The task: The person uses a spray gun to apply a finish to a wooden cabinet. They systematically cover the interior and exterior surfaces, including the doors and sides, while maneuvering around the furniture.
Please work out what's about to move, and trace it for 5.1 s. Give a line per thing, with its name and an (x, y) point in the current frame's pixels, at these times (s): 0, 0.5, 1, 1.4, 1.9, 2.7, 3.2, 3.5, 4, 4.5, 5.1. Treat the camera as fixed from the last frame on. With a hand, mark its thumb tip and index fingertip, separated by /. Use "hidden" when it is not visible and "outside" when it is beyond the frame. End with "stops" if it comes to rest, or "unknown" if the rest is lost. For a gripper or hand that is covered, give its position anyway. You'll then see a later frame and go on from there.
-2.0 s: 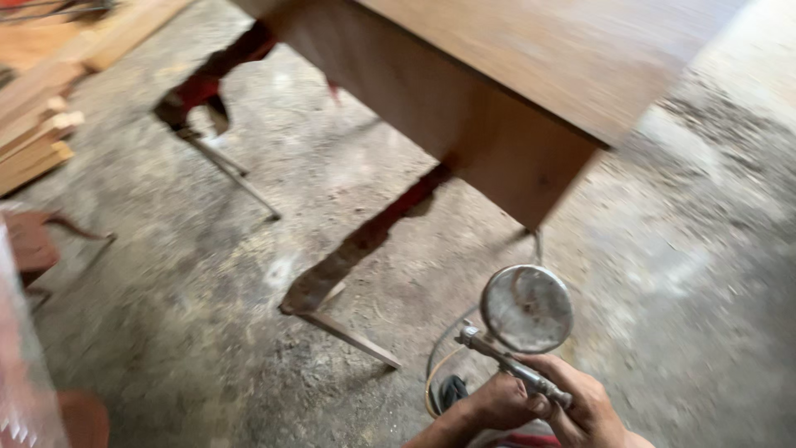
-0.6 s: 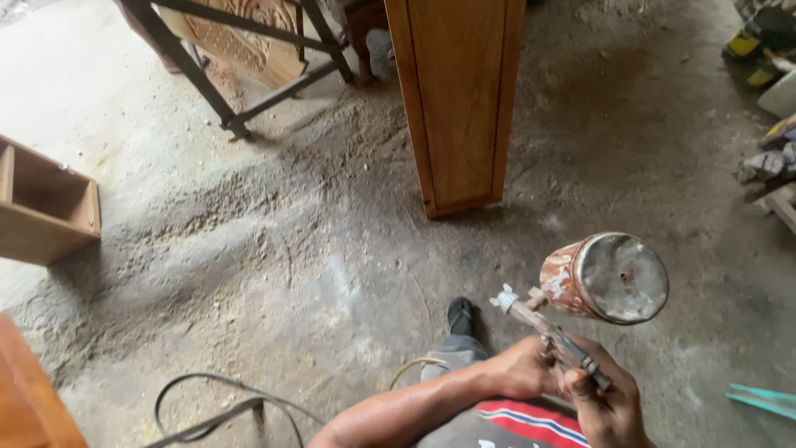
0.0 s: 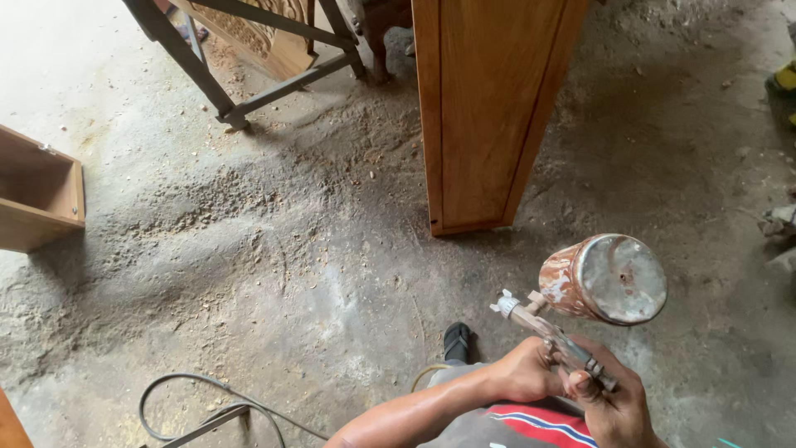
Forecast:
metal spray gun with paint cup: (575, 311) (555, 291) (560, 291) (554, 289) (586, 285) (593, 283) (654, 247) (649, 187) (649, 43) (575, 17) (577, 4)
wooden cabinet door panel: (488, 100) (488, 100) (488, 100) (488, 100) (488, 100) (488, 100) (488, 100) (488, 100) (488, 100) outside outside
long yellowish air hose: (423, 371) (429, 361) (434, 352) (435, 348) (416, 358) (385, 380) (400, 344) (451, 274) (459, 164) (466, 131) (477, 83)
left hand: (576, 387)/(583, 379) (570, 367)/(574, 348) (570, 367)/(575, 349) (567, 364)/(572, 344) (578, 366)/(584, 345) (584, 362)/(591, 339) (574, 328)/(584, 320) (561, 248)/(563, 241) outside outside outside
right hand: (578, 376)/(564, 342) (543, 345)/(550, 315) (545, 341)/(552, 314) (541, 339)/(547, 311) (563, 338)/(572, 314) (570, 331)/(576, 309) (642, 270)/(643, 266) (621, 229)/(609, 225) (621, 92)/(610, 86) (535, 61)/(543, 47) (532, 37)/(543, 30)

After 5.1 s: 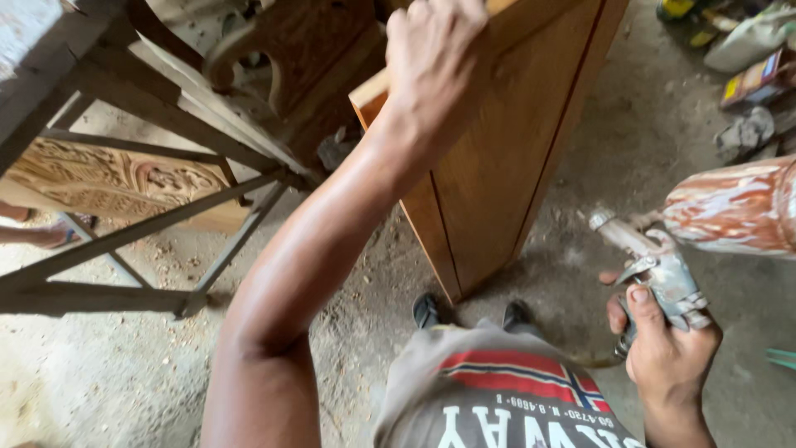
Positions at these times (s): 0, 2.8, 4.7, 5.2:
metal spray gun with paint cup: (682, 243) outside outside (732, 177)
long yellowish air hose: (599, 362) (694, 354) (620, 370) (602, 392)
right hand: (640, 290)/(638, 265) (782, 282)/(772, 273) (768, 249)/(755, 236) (716, 230)/(696, 231)

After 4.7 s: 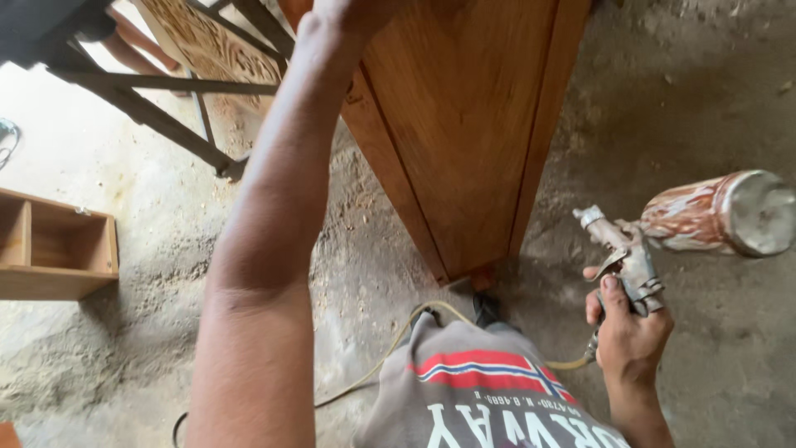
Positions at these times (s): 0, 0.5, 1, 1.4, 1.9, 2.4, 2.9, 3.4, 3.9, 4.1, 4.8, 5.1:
metal spray gun with paint cup: (659, 243) (597, 182) (596, 176) (534, 103) (438, 140) (404, 158) (343, 156) (446, 120) (472, 124) (519, 128) (771, 92) outside
wooden cabinet door panel: hidden hidden (441, 81) (441, 81) (441, 81) (441, 81) (441, 81) (441, 81) (441, 81) (441, 81) (451, 113) (465, 153)
long yellowish air hose: (417, 314) (384, 315) (381, 296) (459, 274) (292, 288) (257, 303) (314, 324) (387, 332) (486, 297) (495, 305) (564, 352) (571, 363)
right hand: (611, 276)/(609, 260) (559, 228)/(547, 227) (559, 218)/(550, 218) (504, 170)/(497, 155) (403, 209)/(401, 194) (365, 224)/(364, 211) (334, 225)/(350, 211) (417, 208)/(423, 196) (496, 213)/(497, 205) (521, 205)/(511, 188) (792, 184)/(734, 156) outside/(709, 155)

